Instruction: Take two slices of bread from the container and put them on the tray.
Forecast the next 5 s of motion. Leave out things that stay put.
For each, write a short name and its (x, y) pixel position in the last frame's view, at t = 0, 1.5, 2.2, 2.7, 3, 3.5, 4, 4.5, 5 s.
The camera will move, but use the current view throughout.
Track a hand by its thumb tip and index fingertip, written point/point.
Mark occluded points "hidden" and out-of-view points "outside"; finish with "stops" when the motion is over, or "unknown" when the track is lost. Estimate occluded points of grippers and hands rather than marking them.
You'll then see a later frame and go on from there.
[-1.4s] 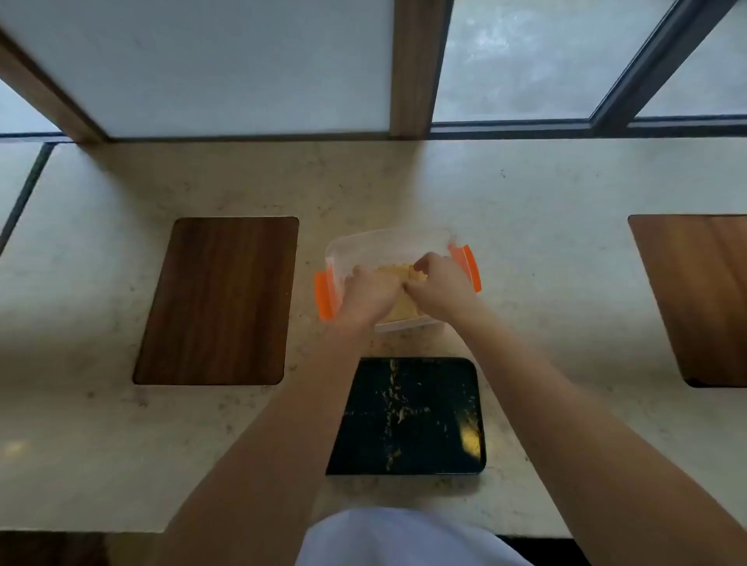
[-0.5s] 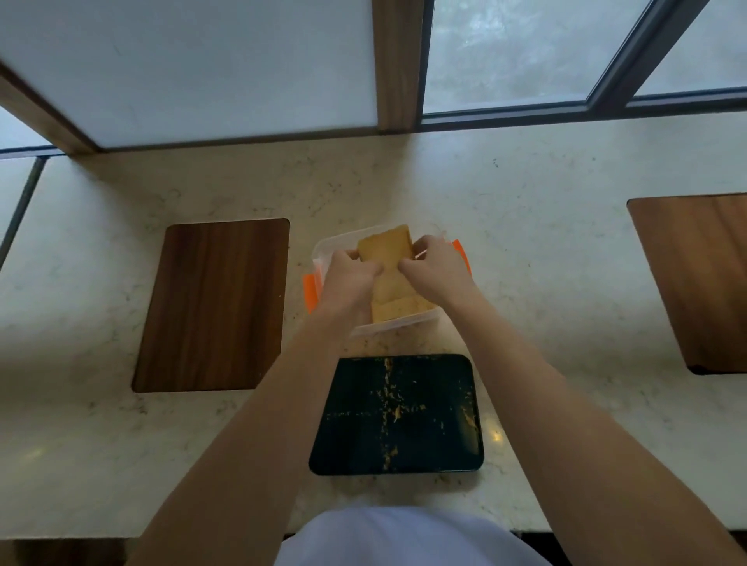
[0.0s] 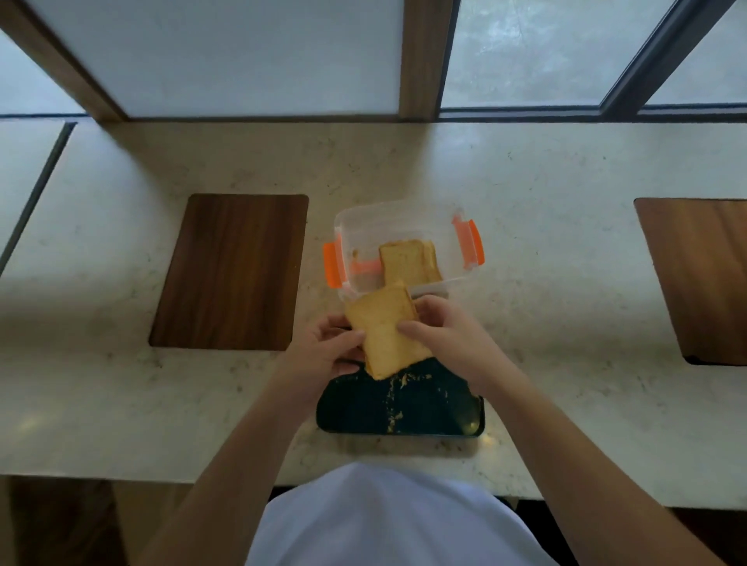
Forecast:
slice of white bread: (388, 330) (329, 355) (282, 368) (279, 381) (272, 376) (277, 380) (336, 382) (355, 401) (353, 407)
slice of white bread: (410, 263) (393, 246) (358, 365) (351, 358) (349, 358) (349, 355) (360, 354) stops
left hand: (362, 334)/(360, 325) (314, 352)/(310, 342) (264, 368)/(261, 360) (260, 380)/(257, 371) (253, 376)/(249, 368) (257, 382)/(255, 371) (320, 386)/(307, 361) (341, 403)/(335, 386) (340, 413)/(324, 393)
right hand: (396, 320)/(394, 314) (397, 249)/(404, 244) (363, 354)/(365, 352) (364, 348)/(365, 338) (362, 377)/(373, 330) (370, 379)/(364, 332) (362, 388)/(363, 386) (375, 401)/(377, 396) (370, 409)/(374, 409)

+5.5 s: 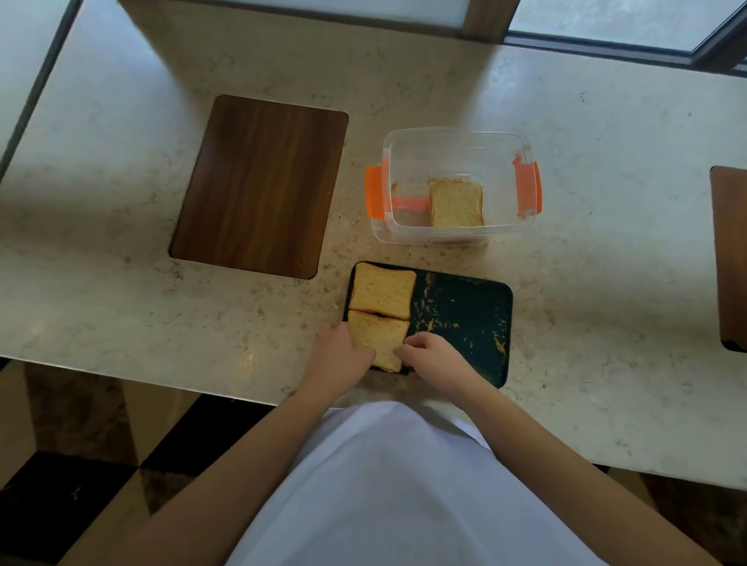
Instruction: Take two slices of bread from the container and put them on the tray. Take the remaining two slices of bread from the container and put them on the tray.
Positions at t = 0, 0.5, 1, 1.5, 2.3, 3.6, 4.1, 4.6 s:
slice of white bread: (456, 203) (456, 203) (456, 203) (463, 206) (459, 240) (431, 328) (417, 310) (423, 312)
slice of white bread: hidden hidden hidden hidden (502, 238) (485, 329) (486, 319) (488, 311)
left hand: (369, 353)/(355, 343) (447, 195)/(443, 197) (453, 202)/(412, 179) (447, 203)/(451, 208) (444, 232)/(438, 232) (411, 327)/(406, 319) (397, 311)/(394, 304) (404, 312)/(400, 305)
right hand: (393, 349)/(398, 345) (467, 181)/(476, 187) (462, 195)/(466, 199) (461, 188)/(482, 193) (499, 237)/(478, 245) (482, 335)/(479, 330) (485, 325)/(485, 325) (477, 329)/(472, 329)

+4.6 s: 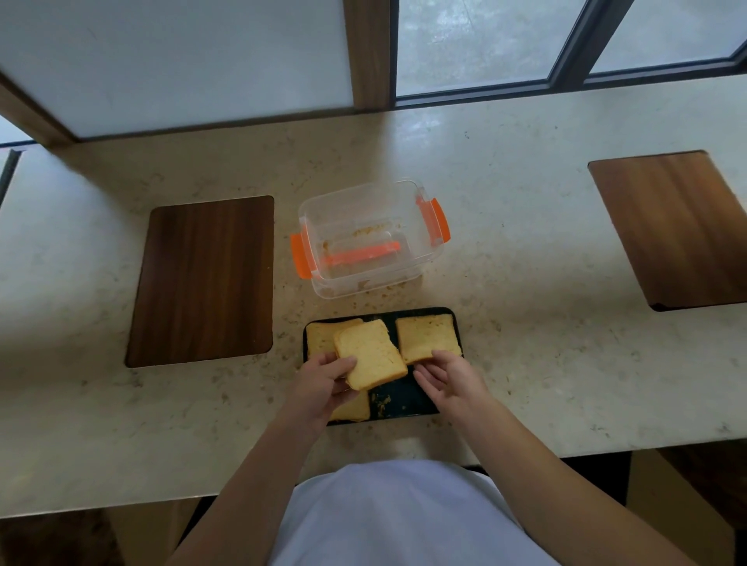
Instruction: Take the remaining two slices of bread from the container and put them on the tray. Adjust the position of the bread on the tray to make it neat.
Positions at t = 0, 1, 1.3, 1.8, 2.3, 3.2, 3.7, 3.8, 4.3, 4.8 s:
slice of white bread: (370, 355) (369, 359) (389, 360) (416, 357) (427, 374) (429, 384) stops
left hand: (355, 359)/(352, 353) (354, 366)/(351, 362) (374, 367)/(370, 359) (402, 350)/(400, 332) (400, 364)/(397, 360) (408, 366)/(397, 345) (413, 370)/(407, 363) (408, 365)/(400, 353) (406, 353)/(395, 335) (410, 364)/(393, 349)
right hand: (429, 356)/(427, 357) (427, 351)/(426, 356) (404, 361)/(403, 362) (428, 352)/(428, 340) (438, 355)/(446, 344) (449, 368)/(451, 346) (456, 369)/(458, 355) (456, 362)/(458, 347) (448, 355)/(453, 339) (446, 363)/(454, 343)

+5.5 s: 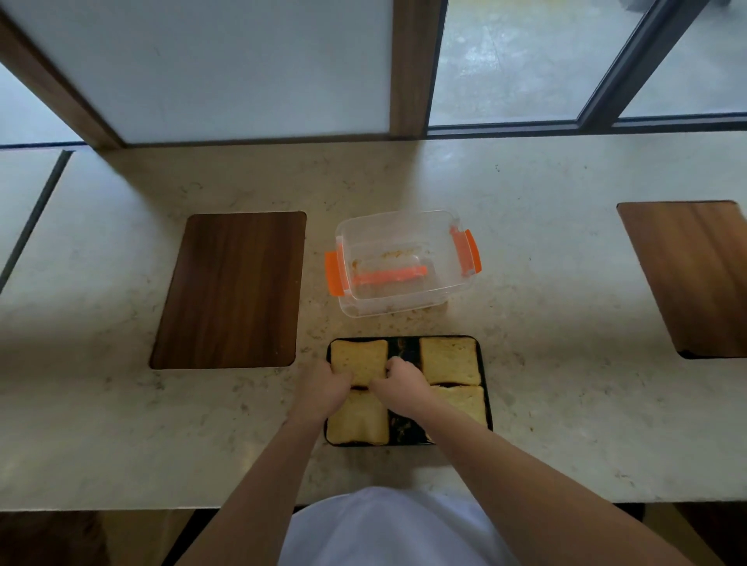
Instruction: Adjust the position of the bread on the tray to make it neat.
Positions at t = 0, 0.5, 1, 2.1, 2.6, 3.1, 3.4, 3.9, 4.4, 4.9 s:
slice of white bread: (360, 362) (361, 361) (374, 361) (375, 363) (375, 363) (364, 361) stops
slice of white bread: (449, 361) (449, 361) (449, 361) (449, 361) (449, 361) (449, 361) (449, 361) (445, 357) (424, 359) (431, 359)
left hand: (346, 374)/(338, 379) (344, 373)/(334, 381) (363, 370)/(353, 377) (354, 395)/(347, 388) (353, 374)/(339, 363) (353, 371)/(343, 368) (359, 364)/(351, 348) (432, 362)/(416, 352) (412, 360)/(397, 352) (420, 366)/(405, 361)
right hand: (374, 382)/(381, 379) (373, 378)/(383, 372) (386, 375)/(402, 362) (387, 410)/(394, 405) (393, 379)/(406, 368) (372, 381)/(386, 375) (403, 367)/(416, 354) (455, 363)/(473, 353) (435, 361)/(452, 349) (455, 378)/(469, 356)

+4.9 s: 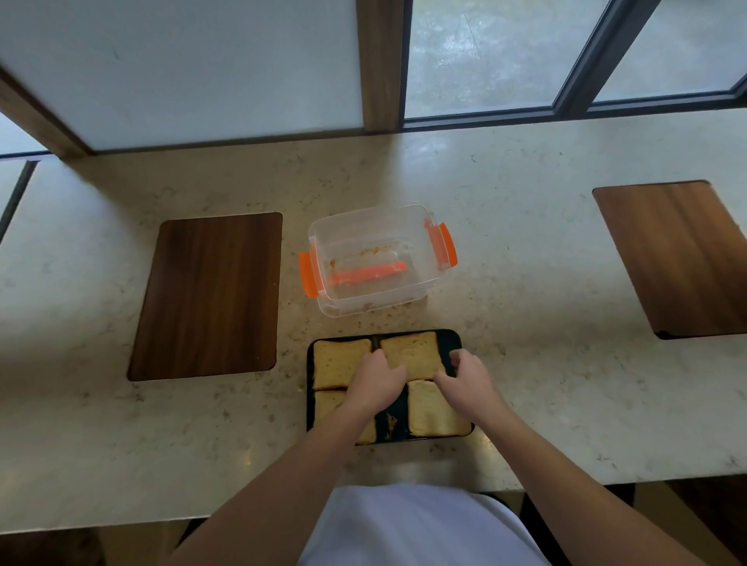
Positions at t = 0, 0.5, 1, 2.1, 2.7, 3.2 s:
slice of white bread: (438, 408) (438, 408) (439, 408) (421, 410) (422, 410) (432, 409)
left hand: (401, 363)/(387, 358) (403, 354)/(386, 344) (426, 410)/(415, 391) (406, 391)/(398, 380) (412, 374)/(389, 353) (420, 374)/(399, 357)
right hand: (436, 373)/(451, 350) (428, 358)/(439, 343) (461, 413)/(467, 405) (445, 380)/(455, 366) (430, 375)/(439, 366) (441, 373)/(453, 359)

